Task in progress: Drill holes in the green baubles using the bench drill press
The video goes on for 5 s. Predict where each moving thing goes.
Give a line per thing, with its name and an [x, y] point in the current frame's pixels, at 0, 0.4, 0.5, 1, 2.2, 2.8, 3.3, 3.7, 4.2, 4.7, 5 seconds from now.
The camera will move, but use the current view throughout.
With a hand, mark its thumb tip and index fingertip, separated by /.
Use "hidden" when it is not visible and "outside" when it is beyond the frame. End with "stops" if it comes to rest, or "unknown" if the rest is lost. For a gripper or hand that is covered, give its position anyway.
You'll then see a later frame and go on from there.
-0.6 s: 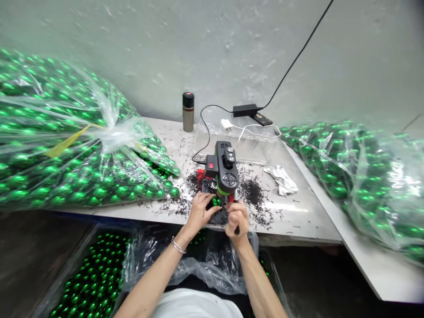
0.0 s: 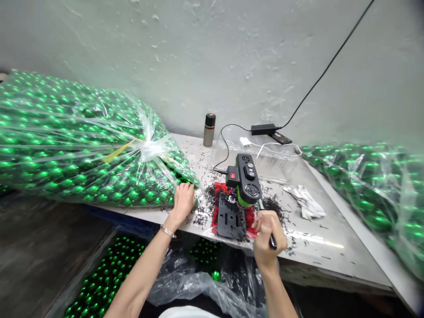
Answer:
green bauble: hidden [199, 184] [204, 188] [229, 210] [234, 214] [216, 257] hidden hidden hidden hidden hidden
green bauble: [195, 203] [195, 203] [195, 203] [195, 203] [195, 203] [195, 201] [197, 195] [217, 206] [223, 209] [232, 214] [233, 215]
drill press lever with black grip: [269, 233] [269, 234] [268, 234] [268, 235] [253, 237] [272, 233] [269, 232] [269, 234] stops
left hand: [193, 191]/[197, 188] [200, 187]/[200, 186] [206, 190]/[205, 185] [230, 213]/[227, 205] [236, 219]/[234, 211] [195, 197]/[197, 197] [203, 200]/[202, 193] [216, 203]/[218, 197] [224, 209]/[223, 202] [231, 217]/[231, 208] [231, 218]/[232, 210]
right hand: [264, 219]/[257, 233] [263, 220]/[255, 232] [263, 220]/[256, 233] [263, 222]/[254, 234] [255, 229]/[249, 237] [265, 217]/[258, 232] [265, 219]/[257, 232] [265, 220]/[256, 233] stops

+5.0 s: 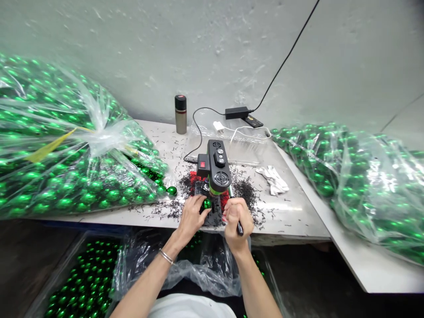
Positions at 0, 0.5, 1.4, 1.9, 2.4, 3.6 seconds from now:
green bauble: [207, 204] [210, 204] [203, 207] [180, 260] hidden hidden
green bauble: [172, 191] [172, 191] [172, 191] [174, 190] [187, 199] [219, 210]
drill press lever with black grip: [238, 221] [236, 223] [246, 213] [241, 217] [239, 218] [238, 220]
left hand: [208, 206]/[208, 197] [213, 207]/[210, 197] [211, 212]/[207, 201] [176, 194]/[176, 187] [192, 202]/[191, 193] [188, 199]/[193, 196]

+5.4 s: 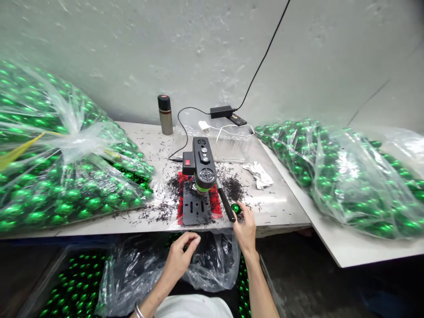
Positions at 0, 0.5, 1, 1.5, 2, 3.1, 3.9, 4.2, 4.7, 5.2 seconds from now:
green bauble: [235, 208] [205, 222] [193, 221] [194, 202] [199, 203] [200, 201] [196, 257] stops
green bauble: hidden hidden hidden hidden hidden hidden hidden [158, 189] [187, 197] [197, 203]
drill press lever with black grip: [227, 206] [227, 206] [227, 206] [227, 206] [227, 206] [217, 219] [226, 213] stops
left hand: [198, 238]/[199, 241] [202, 220]/[203, 214] [196, 222]/[199, 214] [197, 204]/[194, 197] [201, 205]/[199, 197] [202, 206]/[200, 197] [147, 195]/[152, 194] [163, 193]/[161, 184] [191, 199]/[190, 192] [198, 207]/[198, 197]

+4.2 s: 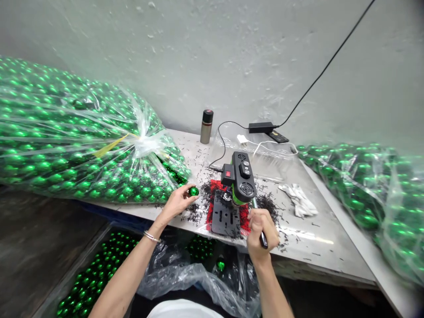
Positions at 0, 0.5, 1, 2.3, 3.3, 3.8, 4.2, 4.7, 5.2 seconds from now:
green bauble: [193, 191] [218, 205] [226, 213] [228, 213] hidden hidden hidden hidden hidden
green bauble: hidden hidden hidden hidden hidden [187, 175] [210, 199] [225, 211] [228, 213]
left hand: [197, 196]/[196, 187] [222, 208]/[220, 201] [227, 218]/[228, 208] [232, 217]/[230, 207] [184, 171]/[185, 165] [190, 173]/[190, 170] [215, 200]/[212, 196] [227, 215]/[227, 206] [232, 218]/[231, 209]

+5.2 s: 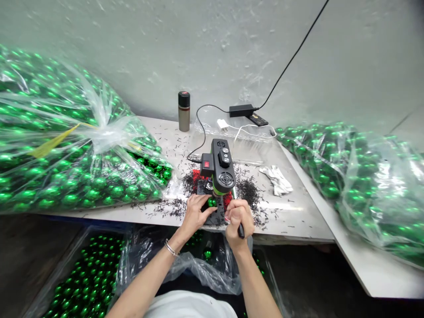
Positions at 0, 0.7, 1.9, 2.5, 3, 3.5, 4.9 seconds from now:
green bauble: hidden hidden [170, 179] [210, 203] [212, 201] [212, 203] [181, 278]
green bauble: hidden hidden hidden hidden [170, 178] [170, 178] [183, 192]
drill press lever with black grip: [239, 223] [229, 223] [242, 220] [247, 216] [234, 223] hidden [244, 220]
left hand: [216, 207]/[214, 197] [216, 206]/[215, 198] [184, 180]/[180, 173] [213, 205]/[212, 196] [215, 206]/[213, 197] [215, 205]/[213, 196] [183, 191]/[186, 185]
right hand: [235, 210]/[228, 220] [226, 215]/[222, 220] [237, 204]/[229, 217] [241, 199]/[234, 213] [232, 216]/[225, 220] unknown

